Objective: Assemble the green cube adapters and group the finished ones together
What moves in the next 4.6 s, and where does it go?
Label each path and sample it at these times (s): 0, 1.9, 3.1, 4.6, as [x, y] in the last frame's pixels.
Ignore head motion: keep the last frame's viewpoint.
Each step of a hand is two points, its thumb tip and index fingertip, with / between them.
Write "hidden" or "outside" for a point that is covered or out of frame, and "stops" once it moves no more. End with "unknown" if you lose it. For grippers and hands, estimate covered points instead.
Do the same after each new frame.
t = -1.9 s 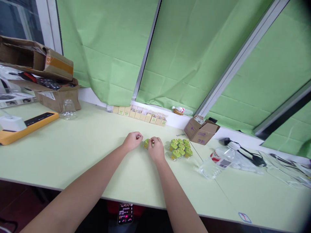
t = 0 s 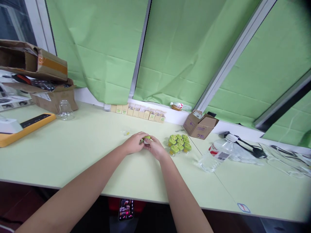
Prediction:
green cube adapter: [147, 139] [142, 138] [144, 137] [135, 134]
left hand: [143, 143]/[152, 136] [146, 145]/[145, 138] [146, 141]/[148, 135] [139, 139]/[138, 133]
right hand: [145, 138]/[145, 137] [148, 140]/[146, 138] [147, 137]/[145, 137] [155, 133]/[156, 134]

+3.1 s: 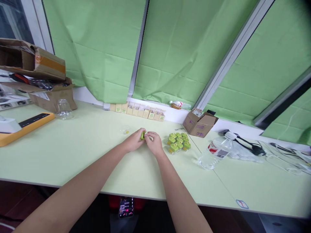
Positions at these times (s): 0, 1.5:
green cube adapter: [143, 135] [135, 133]
left hand: [145, 140]/[147, 133] [138, 137]/[138, 132]
right hand: [146, 135]/[144, 136] [154, 131]/[155, 133]

